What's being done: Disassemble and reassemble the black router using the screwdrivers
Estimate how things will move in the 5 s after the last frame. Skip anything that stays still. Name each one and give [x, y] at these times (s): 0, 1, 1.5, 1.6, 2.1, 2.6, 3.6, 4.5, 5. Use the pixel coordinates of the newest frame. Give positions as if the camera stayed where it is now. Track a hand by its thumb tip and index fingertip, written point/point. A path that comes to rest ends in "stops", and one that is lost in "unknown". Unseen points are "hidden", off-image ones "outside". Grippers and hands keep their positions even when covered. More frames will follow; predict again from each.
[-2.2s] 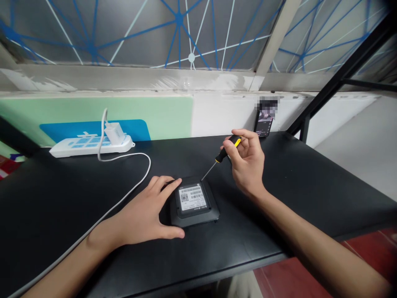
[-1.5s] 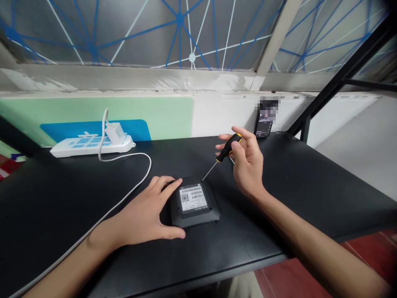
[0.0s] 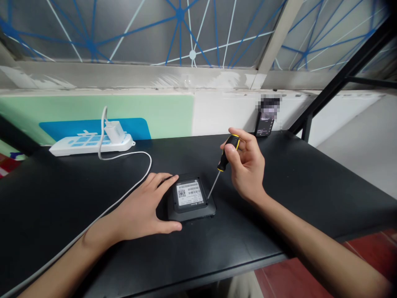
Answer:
right hand: [226, 145]/[229, 131] [234, 150]/[225, 139] [227, 149]/[223, 136] [232, 149]/[224, 137] [229, 149]/[223, 139] [216, 153]/[221, 140] [233, 149]/[225, 138] [223, 154]/[223, 137] [228, 148]/[233, 134]

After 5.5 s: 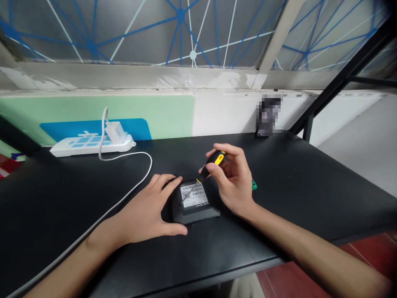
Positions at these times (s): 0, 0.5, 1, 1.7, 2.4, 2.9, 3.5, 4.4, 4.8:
black and yellow screwdriver: [204, 174] [202, 176] [203, 176] [203, 175] [203, 176] [204, 175] [204, 174] [202, 175] [218, 159]
right hand: [206, 166]/[215, 148] [208, 169]/[213, 150] [215, 166]/[211, 148] [212, 170]/[211, 147] [215, 168]/[211, 149] [218, 165]/[213, 147] [216, 165]/[212, 146] [207, 169]/[209, 146] [220, 148]/[227, 130]

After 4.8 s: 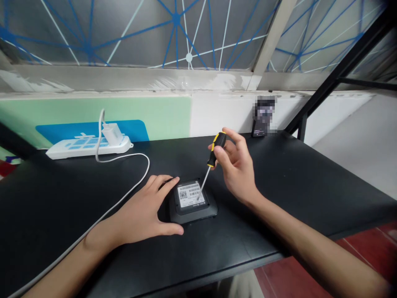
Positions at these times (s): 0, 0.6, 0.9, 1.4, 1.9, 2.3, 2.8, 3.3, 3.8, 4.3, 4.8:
black and yellow screwdriver: [213, 159] [218, 173] [219, 172] [224, 179] [232, 175] stops
green and black screwdriver: hidden hidden hidden hidden hidden [240, 172] [245, 173] [256, 148] [235, 160] [240, 165] [240, 167]
right hand: [215, 148]/[222, 130] [211, 168]/[207, 157] [209, 168]/[208, 154] [214, 159]/[214, 153] [227, 155]/[229, 151] [248, 173]/[241, 170] [251, 186]/[236, 182] [267, 144]/[280, 121] [245, 148]/[242, 134] [250, 152]/[245, 140] [253, 157]/[249, 144]

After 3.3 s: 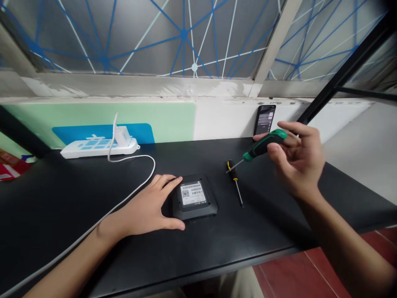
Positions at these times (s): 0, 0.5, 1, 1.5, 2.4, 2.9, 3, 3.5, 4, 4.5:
green and black screwdriver: [256, 151] [237, 161] [241, 167] [241, 168] [238, 176] [251, 192] [251, 195] [247, 177] [238, 158] [240, 159]
right hand: [266, 147]/[278, 126] [247, 150]/[244, 138] [251, 154]/[246, 143] [254, 158]/[250, 146] [242, 181]/[243, 157] [257, 196]/[258, 187] [258, 199]/[255, 189] [256, 172]/[251, 161] [243, 152]/[246, 140] [244, 153]/[247, 143]

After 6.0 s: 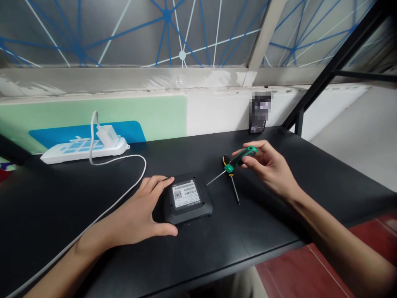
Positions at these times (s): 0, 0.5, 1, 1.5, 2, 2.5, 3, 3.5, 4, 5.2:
green and black screwdriver: [236, 161] [240, 170] [237, 179] [241, 168] [246, 170] stops
right hand: [242, 157]/[245, 149] [247, 168]/[247, 159] [242, 185]/[233, 174] [241, 177]/[243, 171] [244, 174]/[250, 174] [242, 170]/[249, 169] [200, 167]/[203, 161] [187, 173]/[196, 174] [187, 174]/[197, 173] [185, 156]/[199, 180]

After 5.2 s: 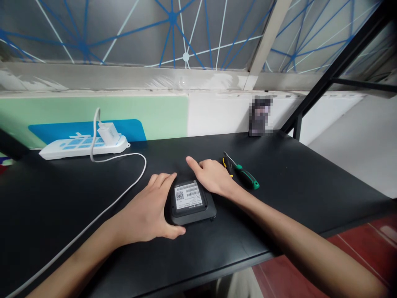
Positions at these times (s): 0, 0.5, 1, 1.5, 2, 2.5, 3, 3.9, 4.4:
black router with white label: [189, 198] [184, 196] [183, 196] [181, 194] [182, 194] [181, 194] [180, 191] [177, 189] [180, 186]
left hand: [180, 227]/[181, 177] [175, 222]/[173, 176] [173, 223]/[172, 179] [170, 222]/[171, 177] [172, 221]/[171, 176] [172, 220]/[169, 175] [172, 220]/[169, 172] [169, 213]/[161, 167] [171, 213]/[163, 164]
right hand: [186, 156]/[198, 180] [188, 170]/[191, 173] [187, 179]/[189, 171] [192, 209]/[185, 164] [201, 221]/[182, 168] [199, 219]/[182, 163] [197, 218]/[183, 161] [196, 221]/[180, 161] [194, 217]/[183, 154]

